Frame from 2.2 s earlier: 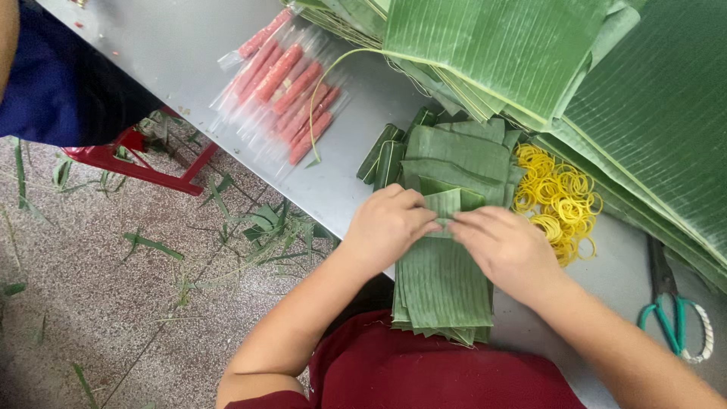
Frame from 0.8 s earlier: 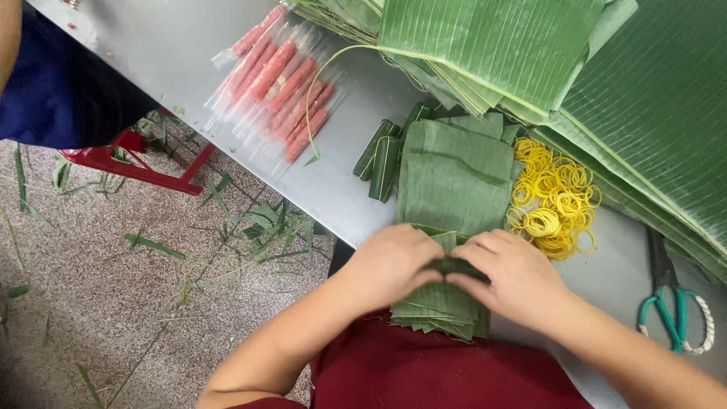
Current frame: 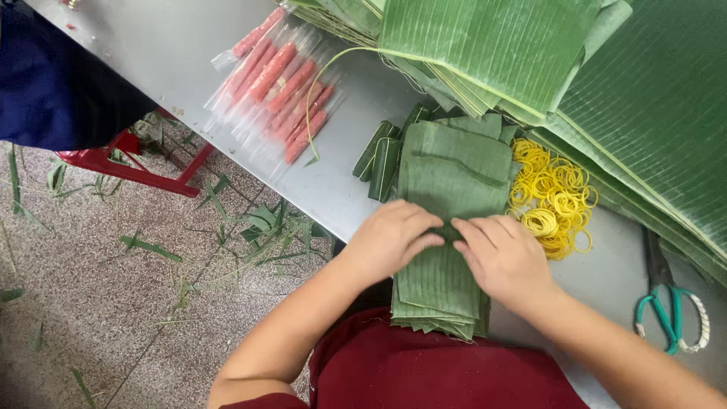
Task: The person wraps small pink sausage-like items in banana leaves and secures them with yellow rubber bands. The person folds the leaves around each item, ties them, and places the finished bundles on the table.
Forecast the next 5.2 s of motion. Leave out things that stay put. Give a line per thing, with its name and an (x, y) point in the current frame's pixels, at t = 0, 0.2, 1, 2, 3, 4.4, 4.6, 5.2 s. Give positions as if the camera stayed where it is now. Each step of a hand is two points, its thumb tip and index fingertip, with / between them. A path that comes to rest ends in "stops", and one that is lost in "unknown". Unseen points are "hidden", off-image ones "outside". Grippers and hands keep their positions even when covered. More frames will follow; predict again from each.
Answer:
banana leaf bundle: (448, 233) (447, 222) (451, 183) (447, 248) hidden (441, 260) (441, 254) (461, 280)
yellow rubber band: hidden hidden hidden hidden hidden hidden (561, 171) (485, 219)
left hand: (440, 245)/(437, 223) (441, 230)/(440, 208) (442, 198)/(444, 162) (441, 262)/(447, 210) (432, 275)/(468, 292) (444, 301)/(425, 216) (445, 300)/(427, 212) (448, 323)/(455, 223)
right hand: (456, 246)/(455, 221) (462, 239)/(457, 215) (459, 200)/(465, 159) (446, 293)/(453, 219) (439, 290)/(441, 264) (527, 176)/(533, 176) (550, 170)/(556, 171) (497, 217)/(496, 225)

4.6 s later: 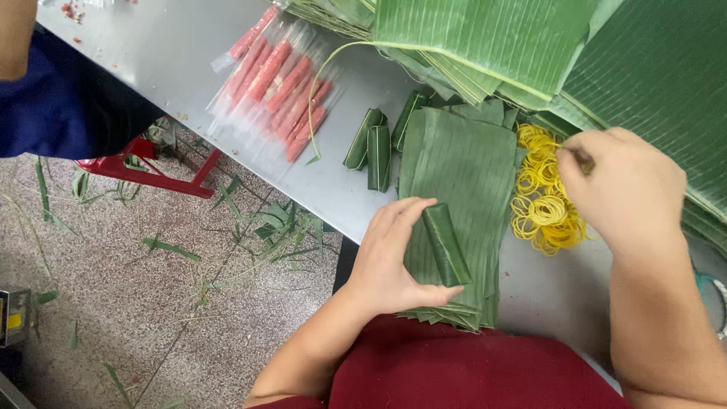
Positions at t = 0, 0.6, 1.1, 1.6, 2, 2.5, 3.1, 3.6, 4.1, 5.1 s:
banana leaf bundle: (446, 244) (466, 270) (440, 223) (432, 231) (454, 182) (422, 219) (382, 115) (343, 78) stops
large banana leaf sheet: (479, 34) (479, 34) (479, 34) (479, 34) (479, 34) (479, 34) (536, 5) (475, 64) (482, 67) (277, 121)
yellow rubber band: (571, 153) (491, 207) (432, 224) (477, 193) (460, 193) (430, 221) hidden hidden hidden hidden
left hand: (454, 290)/(431, 203) (457, 312)/(460, 213) (444, 279)/(443, 189) (472, 243)/(407, 207) (470, 225)/(439, 142) (421, 267)/(428, 166) (391, 150)/(394, 105) (392, 98)/(374, 71) (307, 116)/(316, 120) (249, 117)/(274, 71)
right hand: (560, 153)/(566, 154) (504, 204)/(503, 212) (448, 282)/(460, 278) (494, 205)/(461, 175) (467, 228)/(452, 195) (460, 175)/(446, 181) outside (514, 137)/(506, 134) (540, 110)/(527, 137) (662, 135)/(653, 168)

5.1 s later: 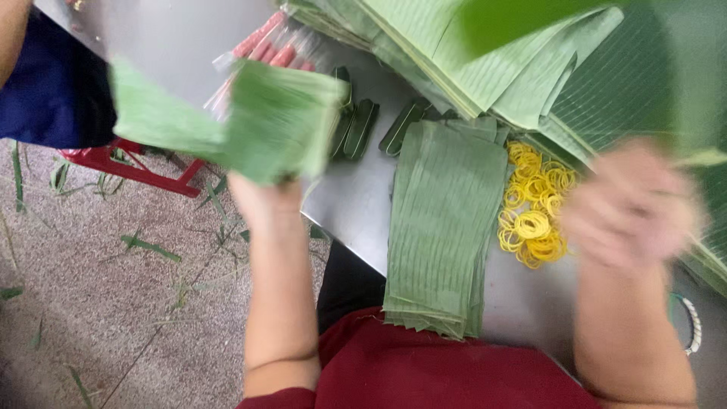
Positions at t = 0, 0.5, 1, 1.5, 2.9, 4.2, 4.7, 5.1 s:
banana leaf bundle: hidden hidden hidden hidden hidden (441, 244) (448, 230) (446, 211)
large banana leaf sheet: (278, 119) (342, 112) (316, 174) (116, 219) (463, 200) hidden hidden hidden
pink sausage in clear wrapper: (304, 135) (304, 135) (304, 135) (304, 135) (311, 125) (439, 240) hidden hidden
left hand: (248, 115)/(276, 73) (368, 181)/(369, 156) (312, 163)/(338, 148) (145, 217)/(103, 183) (314, 138)/(315, 123) (432, 275)/(427, 243) (440, 244)/(439, 228) (439, 226)/(443, 211)
right hand: (639, 158)/(630, 189) (534, 216)/(538, 246) (436, 226)/(435, 244) (423, 292)/(410, 292) (469, 246)/(458, 227) (453, 267)/(453, 244) (453, 249)/(455, 228) (457, 226)/(452, 206)

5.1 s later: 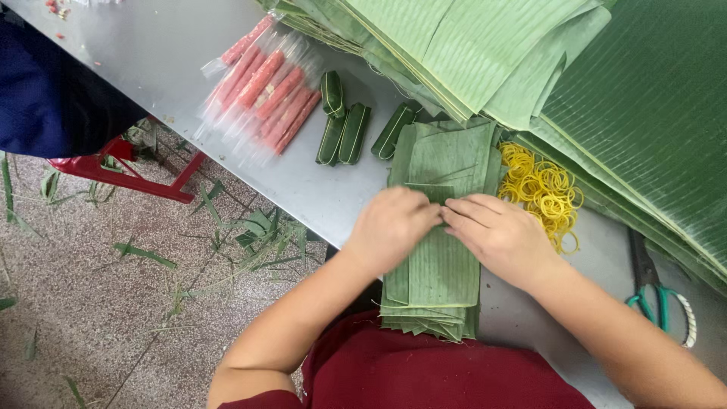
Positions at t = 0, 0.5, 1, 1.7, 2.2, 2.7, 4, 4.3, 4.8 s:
banana leaf bundle: (441, 214) (433, 259) (441, 258) (444, 213) (436, 180) (435, 210) (437, 239) (440, 247) (447, 261)
left hand: (434, 229)/(437, 214) (433, 305)/(433, 291) (433, 281)/(437, 258) (436, 220)/(433, 204) (430, 188)/(422, 171) (442, 227)/(439, 186) (446, 277)/(435, 214) (447, 274)/(459, 238) (424, 258)/(467, 277)
right hand: (452, 229)/(447, 208) (459, 283)/(449, 254) (454, 280)/(450, 251) (455, 228)/(452, 208) (446, 196)/(443, 174) (457, 224)/(452, 169) (448, 260)/(433, 223) (438, 278)/(437, 249) (431, 264)/(431, 245)

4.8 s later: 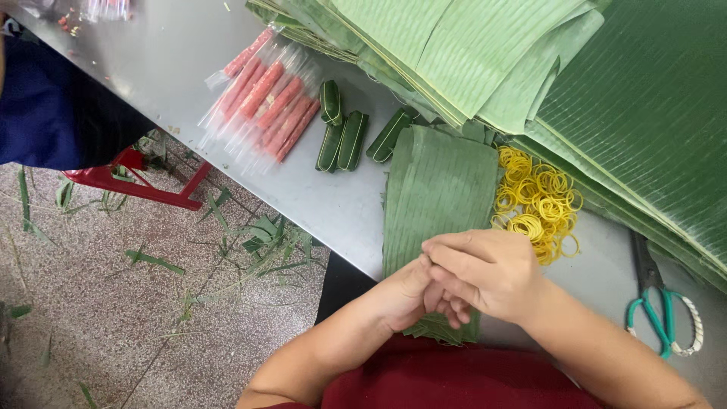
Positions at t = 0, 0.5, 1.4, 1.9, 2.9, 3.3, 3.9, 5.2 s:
banana leaf bundle: (446, 265) (453, 279) (449, 280) (447, 275) (452, 283) (417, 244) (390, 235) (347, 169)
yellow rubber band: hidden hidden hidden hidden (474, 226) (417, 245) (434, 248) (351, 170)
left hand: (425, 262)/(470, 281) (446, 316)/(453, 224) (456, 316)/(441, 231) (442, 313)/(441, 225) (454, 328)/(442, 225) (430, 290)/(409, 200) (421, 268)/(357, 190) (361, 203)/(330, 137)
right hand: (431, 267)/(430, 249) (459, 240)/(444, 232) (451, 238)/(430, 241) (497, 152)/(500, 153) (495, 207)/(487, 221) (446, 305)/(451, 301) (552, 241)/(495, 243) (449, 121)/(451, 99)

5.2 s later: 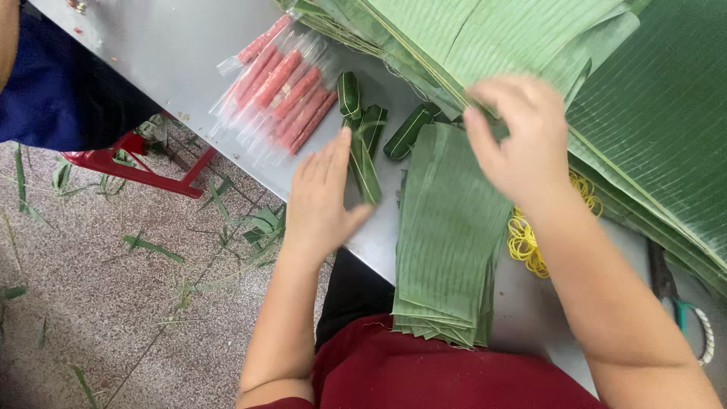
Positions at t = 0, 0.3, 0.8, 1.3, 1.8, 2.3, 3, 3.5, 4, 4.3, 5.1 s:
banana leaf bundle: (363, 166) (361, 128) hidden hidden hidden (353, 137) stops
pale banana leaf sheet: (500, 45) (499, 36) (410, 97) (394, 154) (371, 152) (131, 201) (332, 175) (486, 236) (426, 256) (444, 284) (439, 228)
left hand: (371, 200)/(344, 131) (352, 164)/(357, 140) (350, 121)/(357, 109) (321, 157)/(343, 152) (319, 185)/(365, 168) (85, 195)/(101, 155) (319, 165)/(350, 159) (460, 281)/(486, 271) (424, 217)/(438, 214) (450, 289)/(448, 281) (311, 96)/(299, 96)
right hand: (468, 120)/(472, 97) (482, 83)/(480, 70) (508, 166)/(502, 148) (525, 158)/(502, 118) (476, 181)/(452, 169) (543, 104)/(529, 78) (671, 186)/(658, 229) (502, 203)/(478, 171) (438, 311)/(433, 249) (445, 251)/(468, 249) (436, 278)/(419, 253)

